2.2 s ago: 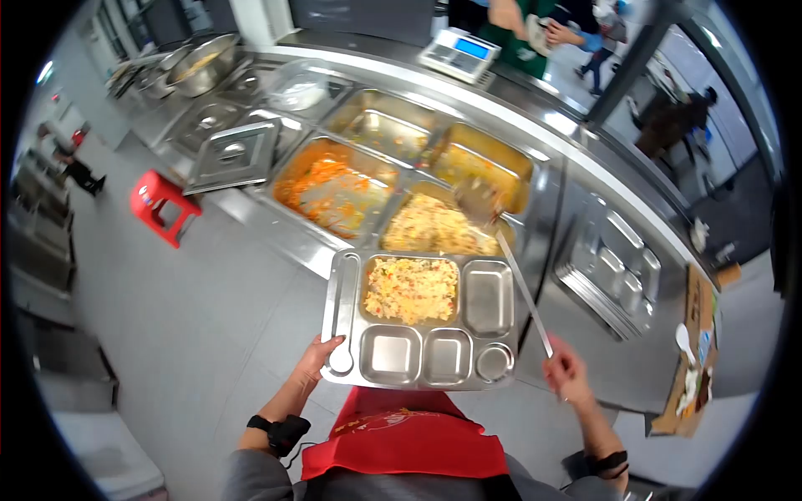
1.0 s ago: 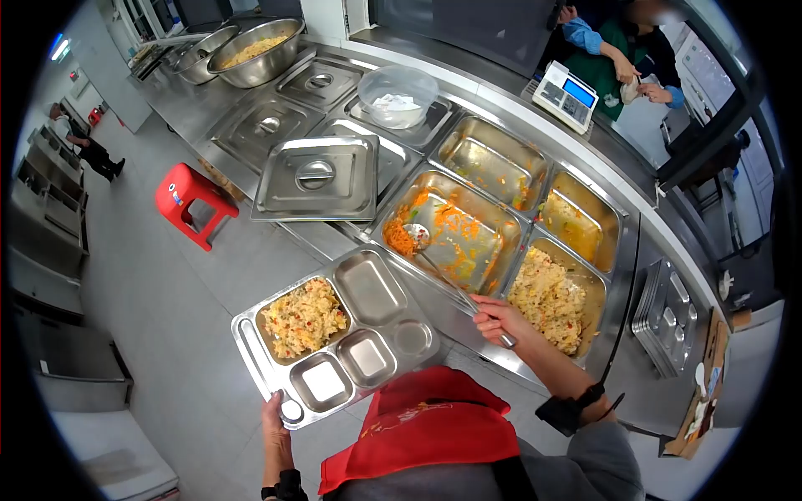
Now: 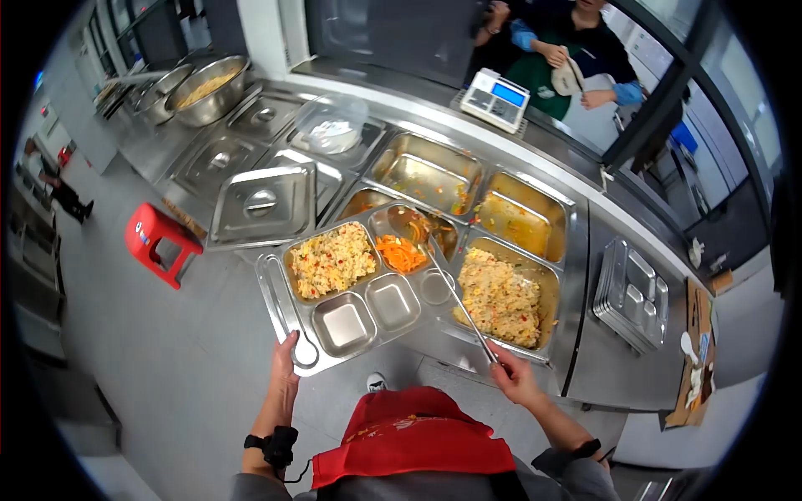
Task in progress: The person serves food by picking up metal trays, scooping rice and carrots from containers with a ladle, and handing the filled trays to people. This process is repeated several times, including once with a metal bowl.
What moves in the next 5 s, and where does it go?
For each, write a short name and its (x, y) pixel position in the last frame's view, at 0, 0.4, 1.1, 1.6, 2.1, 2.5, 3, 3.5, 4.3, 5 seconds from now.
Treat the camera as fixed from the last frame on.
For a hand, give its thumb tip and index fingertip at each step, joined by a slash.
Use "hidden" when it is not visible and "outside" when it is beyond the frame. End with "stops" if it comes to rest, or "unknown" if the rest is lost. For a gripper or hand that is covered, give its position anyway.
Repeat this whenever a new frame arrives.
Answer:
long-handled metal ladle: (451, 288) (557, 324) (551, 331) (551, 331) (537, 286) (549, 338) (531, 341) (576, 349) (538, 299) (574, 346)
metal compartment tray: (360, 283) (457, 197) (563, 105) (574, 85) (607, 98) (607, 98) hidden hidden hidden hidden
metal compartment tray: (634, 293) (634, 293) (636, 296) (645, 309) (609, 312) (471, 320) (421, 396) (495, 377) (485, 382) (488, 373)
left hand: (293, 331)/(296, 328) (366, 241)/(368, 241) (504, 109)/(501, 112) (534, 74)/(534, 77) (600, 303)/(594, 307) (410, 369)/(396, 353) (333, 424)/(328, 411) (446, 383)/(422, 371) (429, 398)/(428, 389) (436, 391)/(433, 378)
right hand: (495, 368)/(492, 344) (586, 376)/(585, 360) (640, 326)/(642, 319) (649, 327)/(654, 319) (599, 381)/(601, 370) (584, 371)/(583, 349) (565, 373)/(557, 361) (607, 404)/(603, 386) (578, 339)/(573, 323) (605, 387)/(598, 370)

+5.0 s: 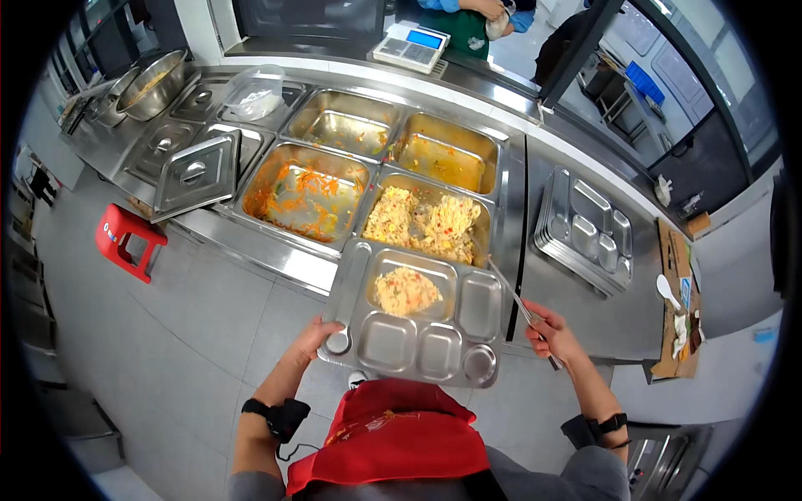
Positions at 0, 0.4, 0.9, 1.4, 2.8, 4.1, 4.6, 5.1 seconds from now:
long-handled metal ladle: (503, 281) (468, 314) (496, 265) (496, 295) (415, 203) (351, 227) (327, 228) (314, 241)
metal compartment tray: (414, 313) (413, 310) (408, 323) (415, 313) (312, 311) (191, 264) (192, 261) (195, 258)
left hand: (342, 327)/(344, 316) (344, 324)/(346, 311) (331, 339)/(333, 325) (343, 331)/(346, 320) (262, 364)/(260, 351) (180, 347)/(182, 342) stops
right hand: (533, 325)/(524, 305) (498, 395)/(498, 374) (527, 292)/(520, 278) (513, 311)/(504, 297) (450, 242)/(433, 222) (341, 242)/(334, 217) (313, 214)/(316, 215) (324, 246)/(316, 239)

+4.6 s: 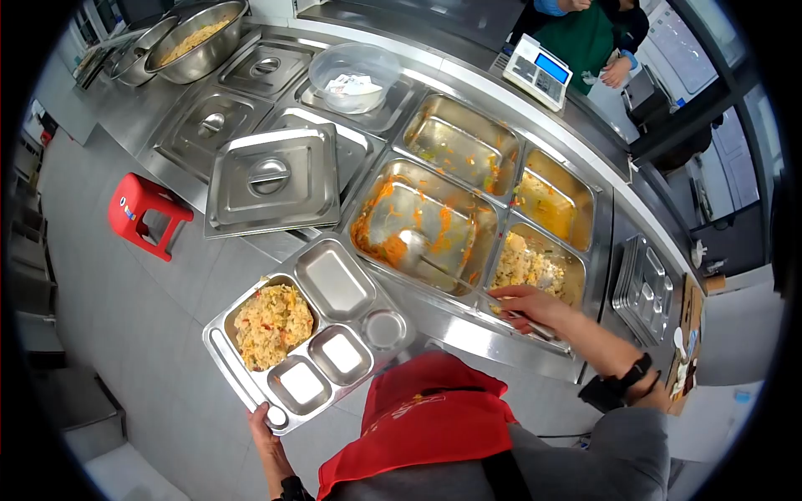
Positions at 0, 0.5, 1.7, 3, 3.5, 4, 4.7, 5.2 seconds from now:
long-handled metal ladle: (464, 284) (434, 282) (602, 336) (634, 346) (596, 350) (601, 375) (589, 350) (585, 363)
metal compartment tray: (307, 331) (319, 334) (589, 229) (719, 155) (719, 155) hidden hidden hidden
metal compartment tray: (645, 291) (645, 291) (645, 291) (618, 318) (531, 289) (423, 363) (457, 379) (490, 377)
left hand: (264, 405)/(257, 392) (269, 413)/(261, 403) (476, 271)/(466, 247) (636, 308)/(628, 302) (489, 354)/(476, 343) (350, 408)/(345, 400) (399, 403)/(395, 396) (455, 389)/(452, 382)
right hand: (503, 305)/(491, 295) (474, 315)/(460, 302) (609, 375)/(612, 360) (635, 372)/(639, 364) (599, 364)/(600, 344) (626, 414)/(624, 401) (593, 366)/(593, 353) (592, 383)/(586, 370)

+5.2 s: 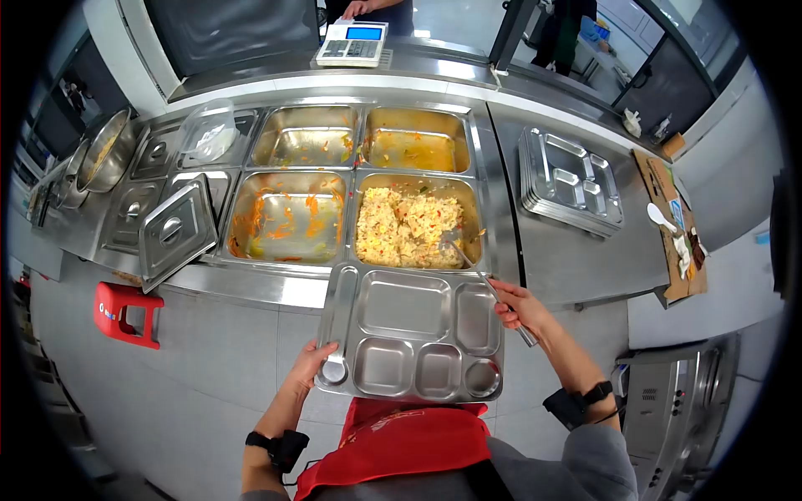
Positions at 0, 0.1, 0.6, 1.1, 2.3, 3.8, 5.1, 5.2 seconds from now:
long-handled metal ladle: (479, 274) (485, 271) (474, 300) (469, 260) (479, 257) (483, 237) (510, 314) (510, 318)
metal compartment tray: (411, 332) (420, 326) (425, 294) (415, 306) (416, 306) (414, 305) (428, 309) (428, 309)
left hand: (336, 345)/(338, 341) (345, 336)/(347, 331) (359, 308)/(357, 304) (350, 323)/(350, 316) (348, 327)/(349, 324) (347, 327)/(348, 322) (358, 320)/(357, 316) (358, 321)/(358, 315)
right hand: (499, 294)/(489, 283) (506, 294)/(497, 281) (503, 361)/(500, 339) (517, 326)/(509, 303) (502, 276)/(490, 266) (505, 263)/(496, 247) (519, 378)/(521, 356) (514, 382)/(518, 359)

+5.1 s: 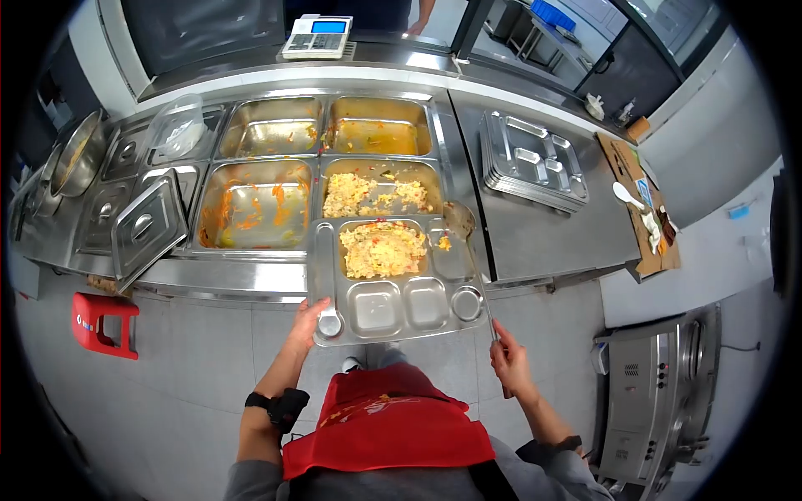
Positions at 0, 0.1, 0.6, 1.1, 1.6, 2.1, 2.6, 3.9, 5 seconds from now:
long-handled metal ladle: (480, 286) (480, 290) (443, 268) (476, 211) (433, 231) (433, 231) (433, 231) (439, 212) (434, 234)
metal compartment tray: (396, 279) (397, 279) (390, 261) (384, 112) (407, 31) (408, 17) (400, 2) (567, 1) (567, 1)
metal compartment tray: (535, 155) (535, 155) (535, 155) (535, 155) (535, 155) (537, 159) (539, 156) (252, 245) (534, 160)
left hand: (328, 299)/(328, 296) (328, 300)/(328, 295) (319, 294)/(317, 286) (255, 224)/(255, 220) (293, 79)/(298, 81) (326, 50)/(326, 52) (350, 13)/(352, 13) (213, 329)/(223, 323) (328, 23)/(321, 49)
right hand: (496, 347)/(495, 324) (490, 351)/(492, 328) (482, 347)/(479, 322) (512, 247)/(504, 229) (525, 175)/(534, 158) (523, 179)/(531, 165) (536, 172)/(539, 167) (489, 234)/(479, 217) (568, 184)/(561, 182)

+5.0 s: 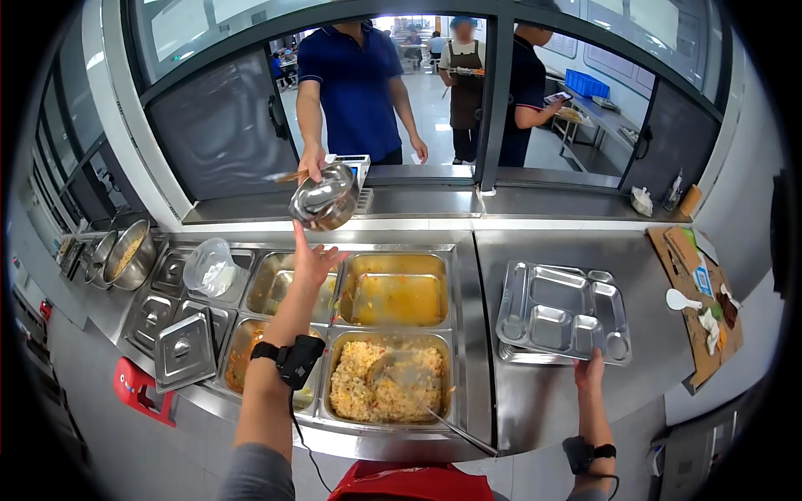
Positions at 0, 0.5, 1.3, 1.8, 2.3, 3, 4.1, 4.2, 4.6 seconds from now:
long-handled metal ladle: (434, 413) (434, 413) (425, 408) (429, 415) (415, 428) (419, 431) (426, 426) (428, 428) (406, 433)
small round metal bowl: (325, 197) (299, 251) (289, 453) (295, 451) (313, 459) (342, 401) (289, 412) (298, 407) (337, 386)
left hand: (292, 222)/(305, 234) (282, 273)/(295, 264) (261, 457)/(280, 454) (267, 452)/(286, 450) (281, 460)/(296, 454) (321, 409)/(313, 396) (271, 424)/(264, 406) (278, 417)/(269, 400) (313, 395)/(309, 386)
right hand: (596, 344)/(588, 342) (490, 411)/(496, 399) (480, 437)/(459, 427) (487, 441)/(464, 433) (433, 448)/(424, 437) (452, 485)/(443, 467) (447, 465)/(441, 449) (450, 469)/(444, 450) (431, 490)/(423, 472)

